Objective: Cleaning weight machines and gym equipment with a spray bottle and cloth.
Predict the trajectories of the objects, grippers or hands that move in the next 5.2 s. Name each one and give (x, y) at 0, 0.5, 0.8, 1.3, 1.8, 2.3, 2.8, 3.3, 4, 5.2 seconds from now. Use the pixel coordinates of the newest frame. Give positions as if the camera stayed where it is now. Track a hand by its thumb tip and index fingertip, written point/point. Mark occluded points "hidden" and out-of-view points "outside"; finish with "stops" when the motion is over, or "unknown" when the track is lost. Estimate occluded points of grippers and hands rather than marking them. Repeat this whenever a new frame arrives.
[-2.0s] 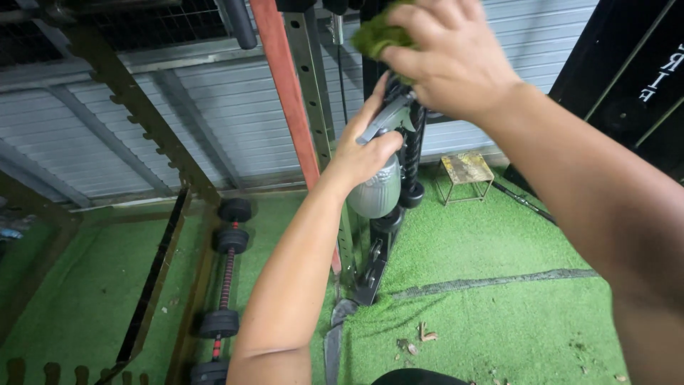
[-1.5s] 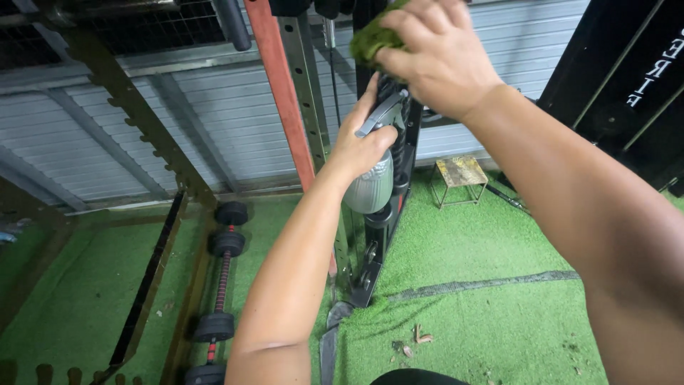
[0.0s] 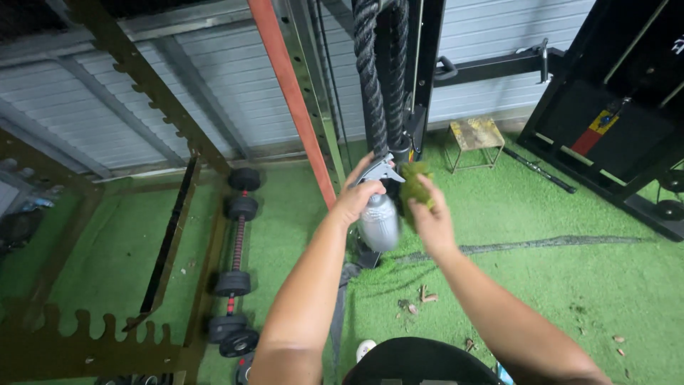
gray spray bottle: (378, 210) (397, 222) (399, 230) (408, 222) (350, 216) (255, 128) (194, 103) (183, 81) (213, 65) (201, 55)
green cleaning cloth: (415, 186) (430, 183) (430, 187) (436, 223) (466, 178) outside outside outside outside outside
black triceps rope attachment: (383, 91) (391, 93) (391, 97) (387, 89) (363, 73) stops
left hand: (379, 187)/(382, 151) (388, 196)/(402, 163) (384, 201)/(405, 169) (395, 196)/(409, 162) (353, 184)/(351, 174) (257, 89)/(254, 80) (187, 55)/(187, 37) (168, 30)/(168, 19) (202, 10)/(202, 1) outside
right hand: (416, 200)/(422, 174) (424, 195)/(426, 173) (434, 172)/(414, 166) (428, 196)/(407, 192) (479, 168)/(451, 163) (309, 24)/outside (237, 10)/outside outside outside outside

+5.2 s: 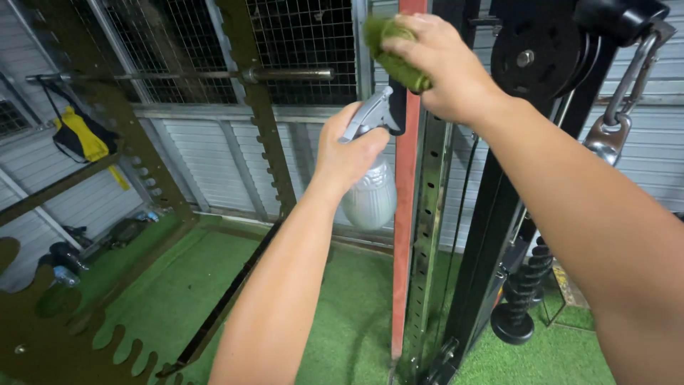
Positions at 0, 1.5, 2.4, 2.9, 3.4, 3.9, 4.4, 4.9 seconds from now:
gray spray bottle: (369, 178) (383, 179) (368, 189) (366, 188) (361, 189) (346, 182) (365, 156) (375, 169)
green cleaning cloth: (392, 51) (430, 20) (432, 86) (433, 112) (429, 118) (423, 127) (438, 123) (439, 12)
left hand: (380, 133)/(379, 122) (399, 137)/(401, 121) (380, 149)/(386, 132) (379, 148)/(381, 136) (370, 148)/(371, 133) (352, 143)/(351, 122) (376, 113)/(379, 101) (388, 126)/(392, 117)
right hand: (413, 64)/(406, 36) (456, 40)/(429, 3) (417, 126)/(411, 113) (435, 95)/(429, 93) (426, 51)/(430, 52) (429, 152)/(425, 149) (442, 145)/(439, 105) outside

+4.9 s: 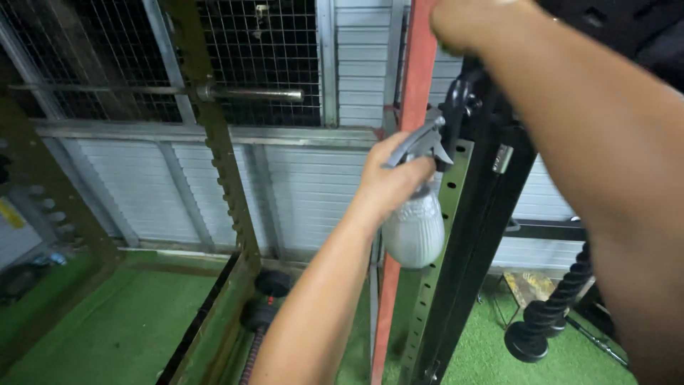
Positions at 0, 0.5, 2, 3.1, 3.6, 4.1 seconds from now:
gray spray bottle: (415, 210) (374, 223) (494, 270) (678, 229) (635, 182) (619, 153)
green cleaning cloth: (449, 47) (423, 134) (512, 276) (655, 163) (572, 92) hidden
left hand: (430, 163)/(432, 153) (382, 177)/(386, 164) (509, 233)/(509, 205) (679, 194)/(661, 170) (634, 161)/(623, 137) (617, 132)/(610, 109)
right hand: (446, 31)/(440, 22) (414, 125)/(418, 130) (515, 271)/(492, 258) (677, 164)/(645, 152) (565, 117)/(582, 90) unknown

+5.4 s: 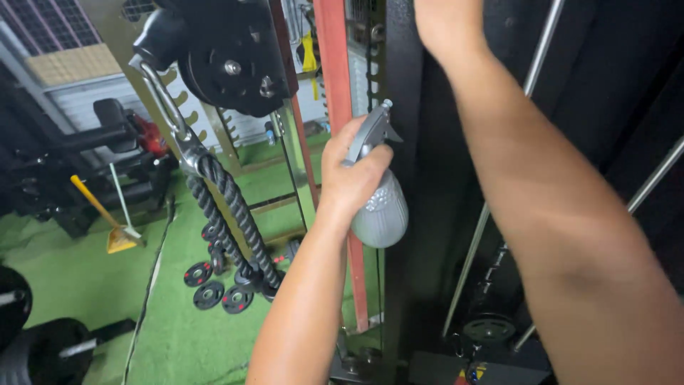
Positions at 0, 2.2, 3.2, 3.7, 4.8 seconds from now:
gray spray bottle: (378, 192) (352, 204) (327, 242) (339, 251) (401, 274)
green cleaning cloth: hidden hidden (400, 142) (389, 164) (416, 139)
left hand: (383, 148)/(383, 121) (358, 168)/(361, 143) (338, 208)/(343, 188) (348, 217)/(350, 198) (399, 248)/(399, 221)

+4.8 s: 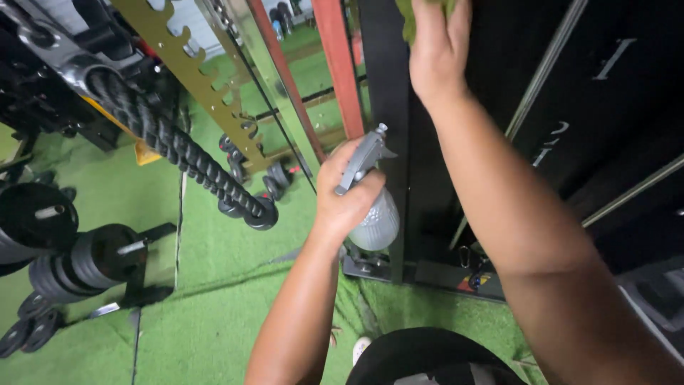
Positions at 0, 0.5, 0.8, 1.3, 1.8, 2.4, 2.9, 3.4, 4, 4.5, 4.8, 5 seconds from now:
gray spray bottle: (375, 205) (393, 223) (389, 235) (385, 252) (386, 257) (378, 264) (362, 236) (344, 244) (343, 230) (338, 226) (326, 238) (329, 245)
green cleaning cloth: (415, 15) (412, 191) (415, 145) (401, 241) (409, 224) (419, 191) (438, 134) (396, 223) (415, 118) (420, 123) (421, 125) (411, 174)
left hand: (375, 174)/(377, 140) (398, 204)/(404, 180) (397, 216)/(398, 192) (391, 237)/(393, 216) (392, 248)/(397, 233) (385, 253)/(389, 239) (367, 220)/(372, 202) (350, 229)/(354, 214) (352, 209)/(357, 188) (345, 204)/(349, 182) (334, 218)/(337, 198) (338, 228)/(338, 209)
right hand: (421, 16)/outside (412, 200)/(407, 198) (415, 152)/(413, 145) (405, 235)/(402, 225) (406, 233)/(405, 227) (413, 228)/(410, 222) (423, 158)/(437, 137) (385, 235)/(388, 231) (407, 143)/(411, 142) (446, 58)/(461, 38) (403, 163)/(413, 141) (392, 202)/(401, 187)

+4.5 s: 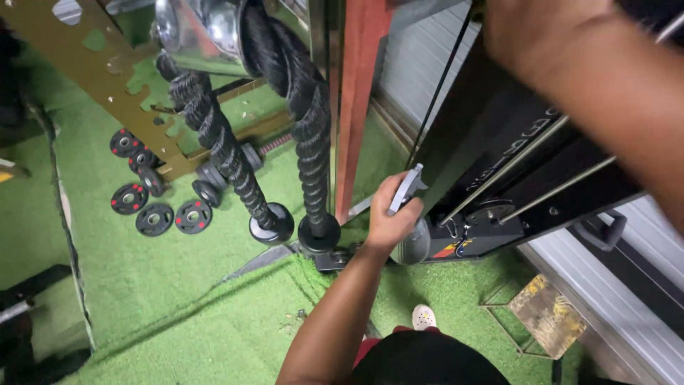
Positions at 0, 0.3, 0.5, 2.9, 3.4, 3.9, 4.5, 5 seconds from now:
gray spray bottle: (410, 227) (390, 241) (389, 249) outside (595, 149) (497, 217) (444, 253) (428, 263)
green cleaning cloth: (471, 105) (449, 107) (422, 158) hidden (615, 31) (510, 163) (427, 228) (410, 235)
left hand: (415, 201)/(412, 176) (395, 219)/(390, 195) (394, 228)/(387, 207) outside (602, 119)/(618, 80) (500, 202)/(495, 177) (451, 245)/(447, 231) (432, 255)/(427, 240)
right hand: (511, 36)/(525, 15) (433, 149)/(437, 124) (407, 189)/(412, 173) unknown

